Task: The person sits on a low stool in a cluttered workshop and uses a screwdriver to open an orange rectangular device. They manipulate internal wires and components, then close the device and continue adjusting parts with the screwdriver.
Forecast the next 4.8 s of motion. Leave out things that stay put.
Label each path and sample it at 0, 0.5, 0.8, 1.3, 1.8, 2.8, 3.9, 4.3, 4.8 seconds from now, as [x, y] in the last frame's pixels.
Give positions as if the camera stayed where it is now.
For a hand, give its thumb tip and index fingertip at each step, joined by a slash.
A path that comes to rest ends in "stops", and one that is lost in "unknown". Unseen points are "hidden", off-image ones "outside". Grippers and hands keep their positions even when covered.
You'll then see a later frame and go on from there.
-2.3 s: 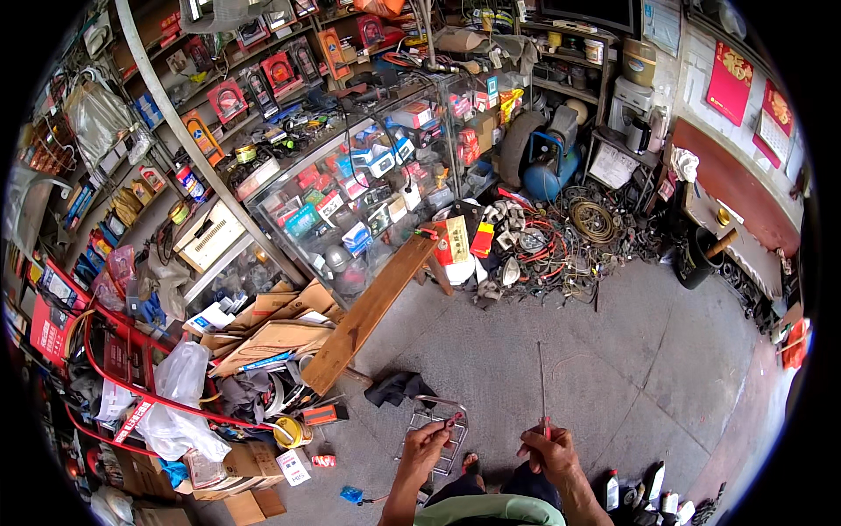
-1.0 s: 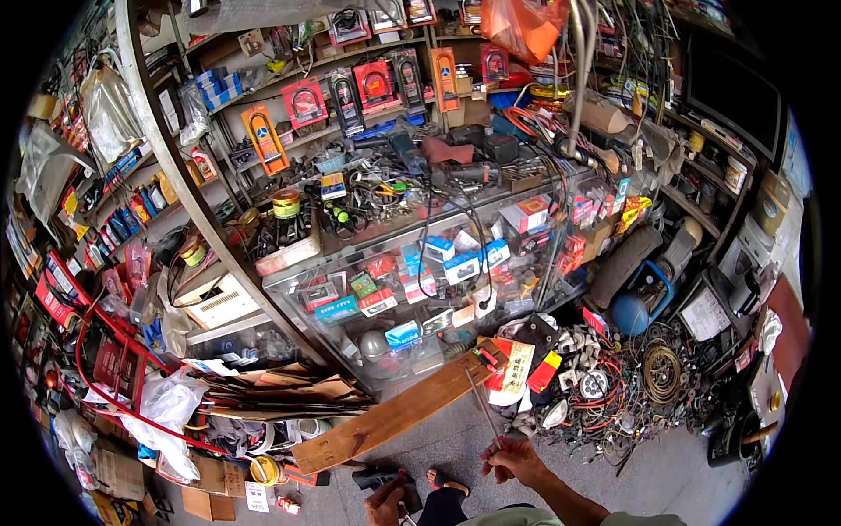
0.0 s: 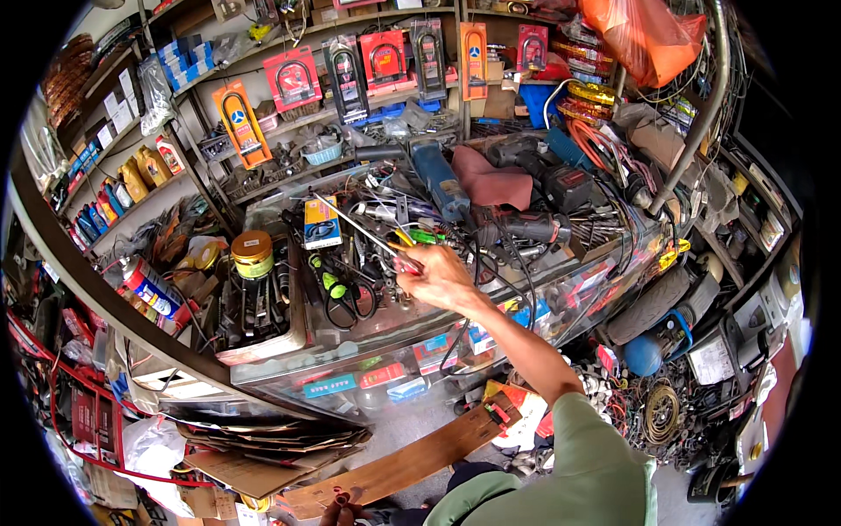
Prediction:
red-handled screwdriver: [374, 239] [343, 217] [312, 407] [336, 434] [301, 447] [334, 504] [349, 510] [361, 512] [368, 510]
wire with red capped connector: [342, 497] [330, 500] [334, 453] [308, 447] [288, 442] [301, 492] [322, 496] [319, 503] [328, 505]
green and black hand tool: [327, 277] [327, 277] [327, 277] [327, 277] [327, 277] [315, 276] [357, 241] stops
black-handled scissors: [346, 300] [346, 300] [346, 300] [346, 300] [346, 300] hidden [342, 296] [363, 253] [356, 245]
left hand: [347, 509]/[344, 497] [336, 508]/[331, 498] [334, 459]/[333, 446] [393, 409]/[388, 396] [293, 456]/[285, 445] [306, 499]/[302, 491] [326, 506]/[325, 500] [327, 513]/[328, 509] [335, 515]/[333, 511]
right hand: [404, 272]/[405, 267] [363, 241]/[371, 240] [336, 419]/[341, 416] [362, 413]/[351, 413] [316, 450]/[332, 460] [309, 312]/[313, 274] [352, 311]/[356, 291] [387, 254]/[392, 236] [383, 254]/[383, 235]

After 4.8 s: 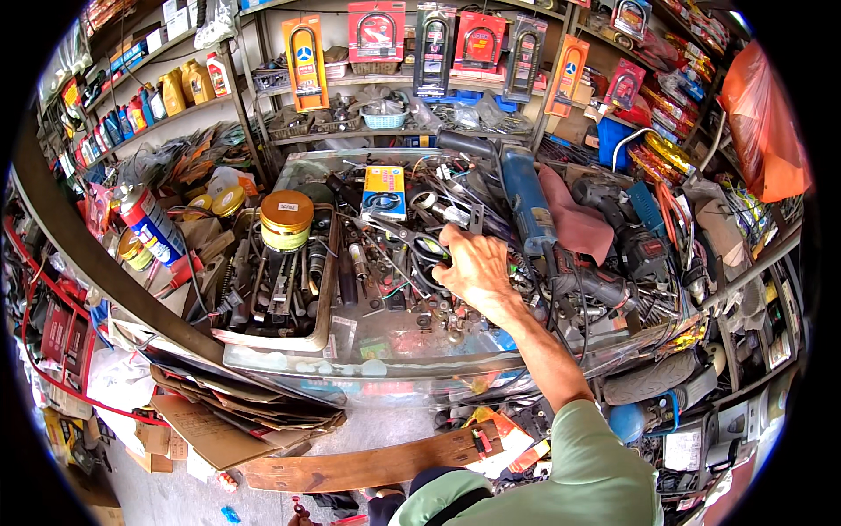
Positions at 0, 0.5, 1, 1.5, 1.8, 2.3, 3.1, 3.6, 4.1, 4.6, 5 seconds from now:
red-handled screwdriver: [339, 522] outside [320, 510] outside outside hidden hidden hidden hidden hidden hidden
wire with red capped connector: [298, 508] [303, 509] [303, 489] outside outside hidden hidden hidden hidden hidden hidden
black-handled scissors: [418, 246] [452, 233] [458, 220] hidden hidden hidden hidden hidden hidden hidden hidden
left hand: [304, 521]/[302, 513] [306, 520]/[307, 512] [310, 503]/[307, 497] outside unknown
right hand: [444, 264]/[450, 243] [466, 251]/[480, 235] [468, 247]/[482, 245] [336, 388]/[344, 377] outside unknown

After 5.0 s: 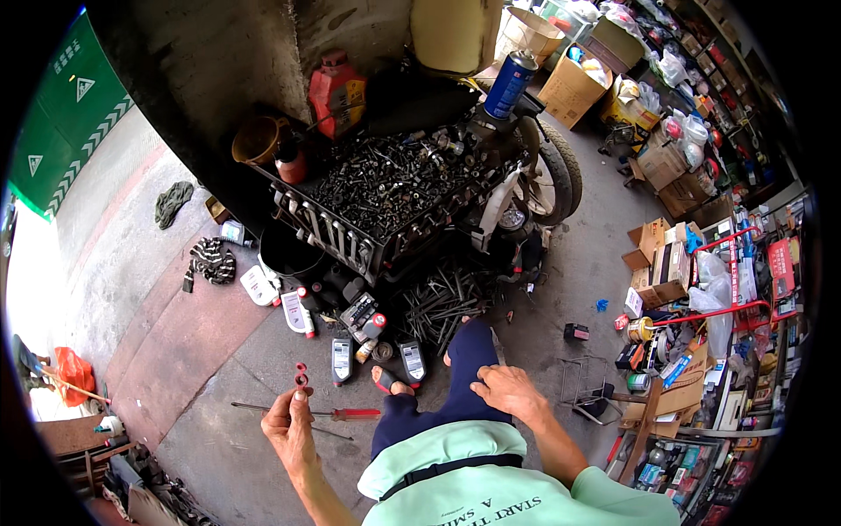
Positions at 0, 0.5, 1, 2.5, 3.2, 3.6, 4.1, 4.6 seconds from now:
red-handled screwdriver: [319, 413] [319, 401] [364, 335] [366, 330] [371, 331] [373, 327] stops
wire with red capped connector: [301, 379] [297, 369] [352, 310] [353, 313] [359, 313] [361, 310] [367, 306] [366, 304]
left hand: [299, 392]/[308, 393] [297, 382]/[305, 384] [352, 315]/[356, 324] [355, 320]/[360, 322] [359, 322]/[363, 321] [362, 317]/[366, 318] [367, 312]/[371, 315] [365, 310]/[368, 312]
right hand: [475, 386]/[485, 380] [468, 365]/[479, 359] [446, 260]/[450, 258] [386, 204]/[387, 201] [400, 177]/[401, 172] [413, 212]/[412, 204] [397, 165]/[398, 160] [405, 222]/[398, 212]

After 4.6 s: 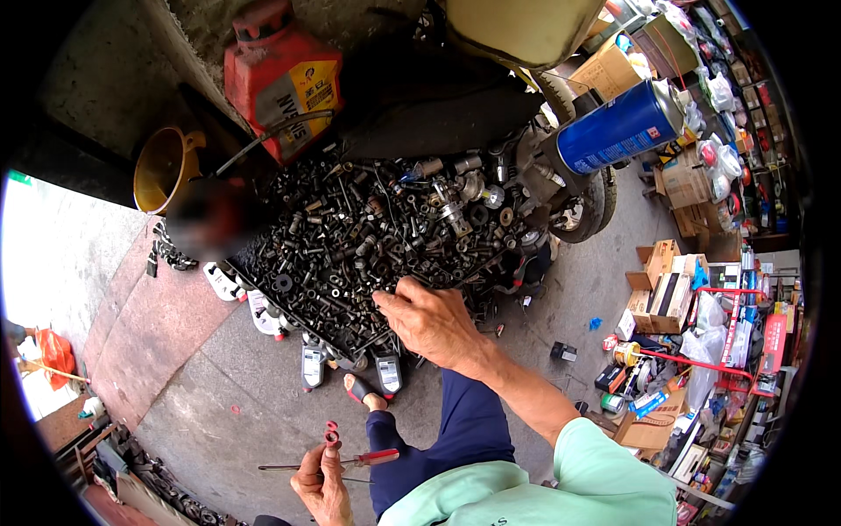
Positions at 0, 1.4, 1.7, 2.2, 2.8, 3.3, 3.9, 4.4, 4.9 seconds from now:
wire with red capped connector: [331, 435] [333, 438] [332, 435] [335, 436] [340, 435] [344, 436] [350, 432] stops
small metal screw: hidden hidden hidden hidden [397, 322] [415, 329] [405, 360] [407, 307] hidden
left hand: [330, 450]/[335, 443] [332, 452]/[339, 450] [332, 450]/[336, 446] [333, 451]/[338, 448] [339, 451]/[342, 446] [342, 451]/[345, 445] [348, 448]/[350, 438] stops
right hand: [391, 314]/[383, 299] [391, 292]/[389, 291] [387, 290]/[388, 291] [387, 293]/[386, 291] [408, 323]/[396, 319] [425, 328]/[408, 325] [414, 361]/[407, 353] [412, 309]/[420, 313] [423, 272]/[416, 262]

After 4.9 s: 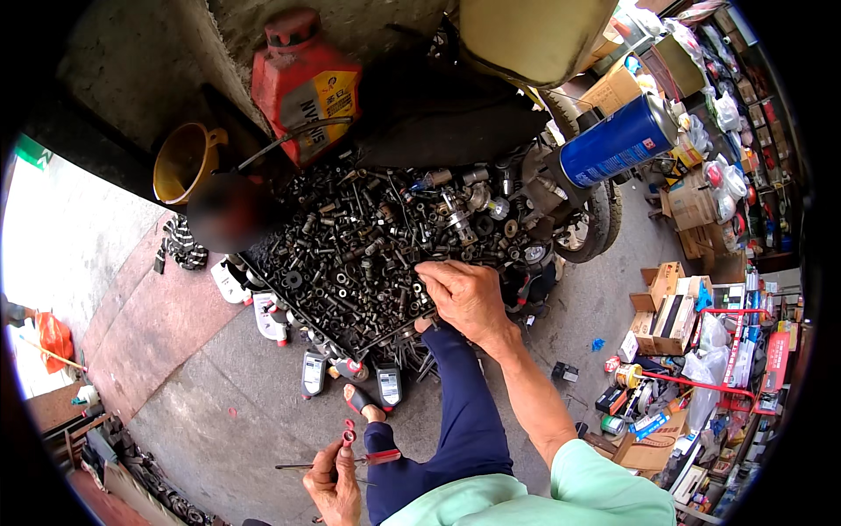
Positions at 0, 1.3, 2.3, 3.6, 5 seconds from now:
right hand: [428, 277]/[422, 267] [376, 282]/[364, 270] [390, 345]/[363, 306] [363, 290]/[361, 278] [400, 297]/[386, 285]

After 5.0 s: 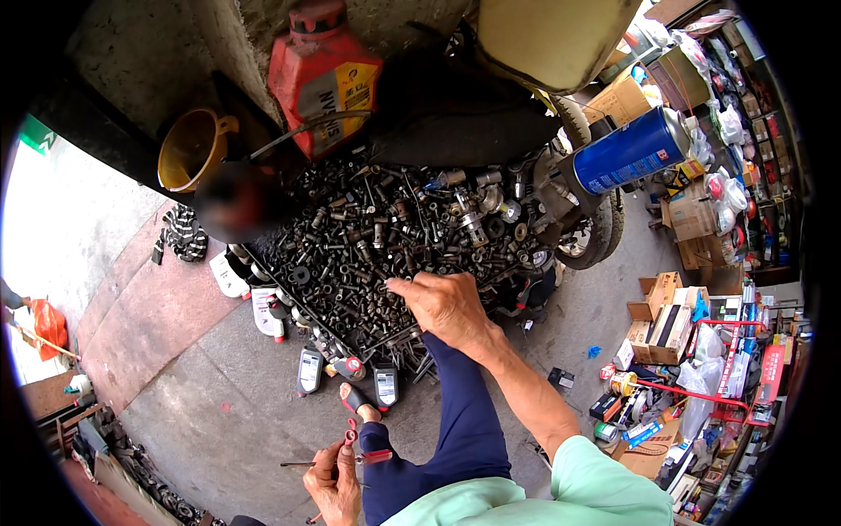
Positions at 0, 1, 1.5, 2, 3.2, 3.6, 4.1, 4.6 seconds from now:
red-handled screwdriver: [355, 459] [357, 460] [358, 460] [352, 462] [315, 486] [296, 520] outside outside
wire with red capped connector: [351, 434] [354, 436] [353, 435] [348, 438] [298, 460] [305, 495] [315, 518] [515, 493]
small metal screw: hidden hidden [371, 291] [374, 296] [340, 464] [317, 501] outside hidden
left hand: [347, 452]/[346, 448] [349, 452]/[350, 448] [349, 452]/[349, 447] [343, 455]/[344, 451] [298, 478]/[304, 468] [306, 512]/[305, 509] outside [515, 508]/[501, 503]
right hand: [407, 297]/[394, 284] [393, 300]/[394, 299] [378, 298]/[386, 294] [381, 292]/[378, 297] [349, 461]/[338, 458] [323, 507]/[314, 501] outside/[326, 525] [502, 507]/[499, 504]

